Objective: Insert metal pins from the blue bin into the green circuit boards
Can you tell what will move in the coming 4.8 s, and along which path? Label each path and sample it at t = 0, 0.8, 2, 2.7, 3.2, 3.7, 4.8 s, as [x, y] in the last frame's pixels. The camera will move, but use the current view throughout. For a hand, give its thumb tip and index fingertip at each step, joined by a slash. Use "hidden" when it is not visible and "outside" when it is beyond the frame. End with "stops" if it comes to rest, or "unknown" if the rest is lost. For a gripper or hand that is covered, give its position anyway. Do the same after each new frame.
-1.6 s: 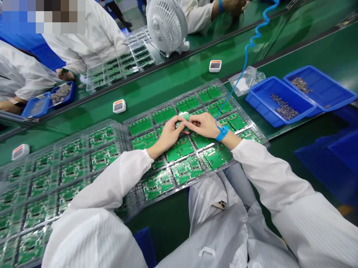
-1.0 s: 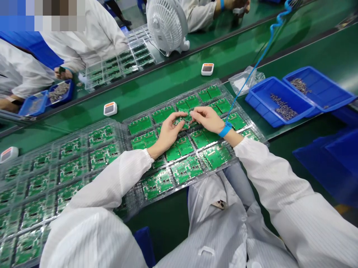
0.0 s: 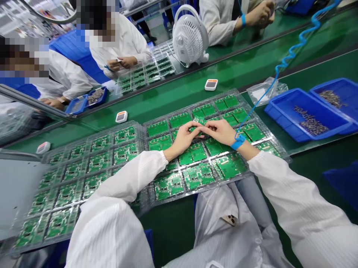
left hand: [204, 127]/[203, 128] [204, 127]/[201, 128] [202, 128]/[197, 115] [202, 129]/[196, 117] [201, 128]/[193, 117] stops
right hand: [199, 129]/[207, 134] [198, 129]/[207, 135] [207, 117]/[210, 127] [206, 117]/[209, 127] [202, 119]/[205, 127] [203, 123]/[205, 123] [202, 125]/[207, 125]

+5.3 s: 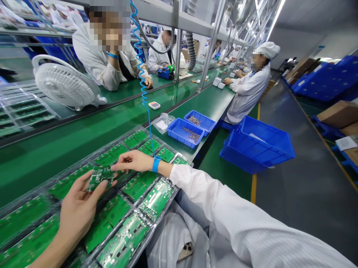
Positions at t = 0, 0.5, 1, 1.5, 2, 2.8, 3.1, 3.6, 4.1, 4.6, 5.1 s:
left hand: [112, 180]/[96, 169] [111, 180]/[96, 170] [112, 180]/[97, 170] [112, 180]/[97, 169] [105, 177]/[95, 167] [106, 177]/[100, 168] [107, 177]/[100, 167] [107, 176]/[101, 167] [107, 177]/[101, 167] [107, 178]/[95, 164] [110, 175]/[109, 176]
right hand: [105, 174]/[118, 169] [106, 176]/[118, 170] [107, 174]/[117, 169] [108, 176]/[114, 168] [109, 175]/[111, 169] [109, 167]/[118, 161] [113, 163]/[112, 159] [113, 161]/[113, 159] [112, 163]/[115, 161] [109, 172]/[113, 163] [108, 183]/[108, 174]

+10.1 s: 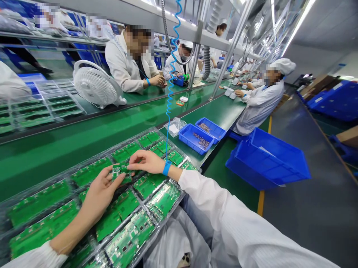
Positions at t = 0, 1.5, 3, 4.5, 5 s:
left hand: [128, 172]/[119, 167] [129, 175]/[127, 157] [123, 171]/[119, 163] [124, 171]/[123, 163] [125, 172]/[125, 161]
right hand: [124, 172]/[131, 166] [126, 162]/[136, 161] [123, 166]/[128, 163] stops

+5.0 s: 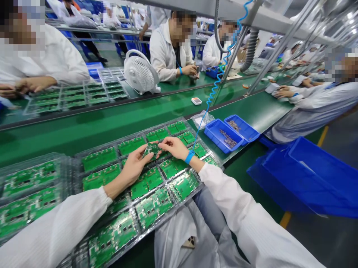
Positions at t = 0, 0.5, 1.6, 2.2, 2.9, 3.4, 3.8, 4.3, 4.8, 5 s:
small green circuit board: [153, 150] [150, 150] [105, 196] [178, 178] [184, 181] stops
small green circuit board: [153, 179] [153, 179] [153, 179] [153, 179] [153, 179] [153, 179] [153, 179] [151, 177] [150, 175] [153, 160]
left hand: [156, 152]/[156, 143] [155, 150]/[151, 148] [113, 195]/[102, 182] [183, 187]/[173, 168] [185, 199]/[194, 185] [191, 206]/[199, 181] [186, 202]/[195, 183] [167, 194]/[172, 195] [153, 167]/[154, 171] [153, 158]/[151, 160]
right hand: [155, 145]/[161, 148] [157, 137]/[160, 147] [155, 136]/[156, 146] [156, 135]/[160, 146] [156, 136]/[158, 146] stops

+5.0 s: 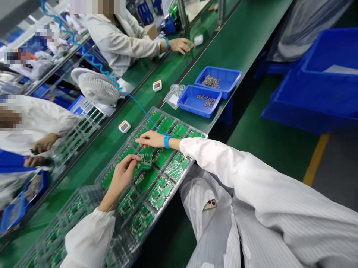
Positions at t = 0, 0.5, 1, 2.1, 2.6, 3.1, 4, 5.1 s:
right hand: [129, 143]/[142, 147] [131, 145]/[142, 147] [134, 134]/[143, 138] [204, 104]/[202, 104] [207, 107]/[203, 105] unknown

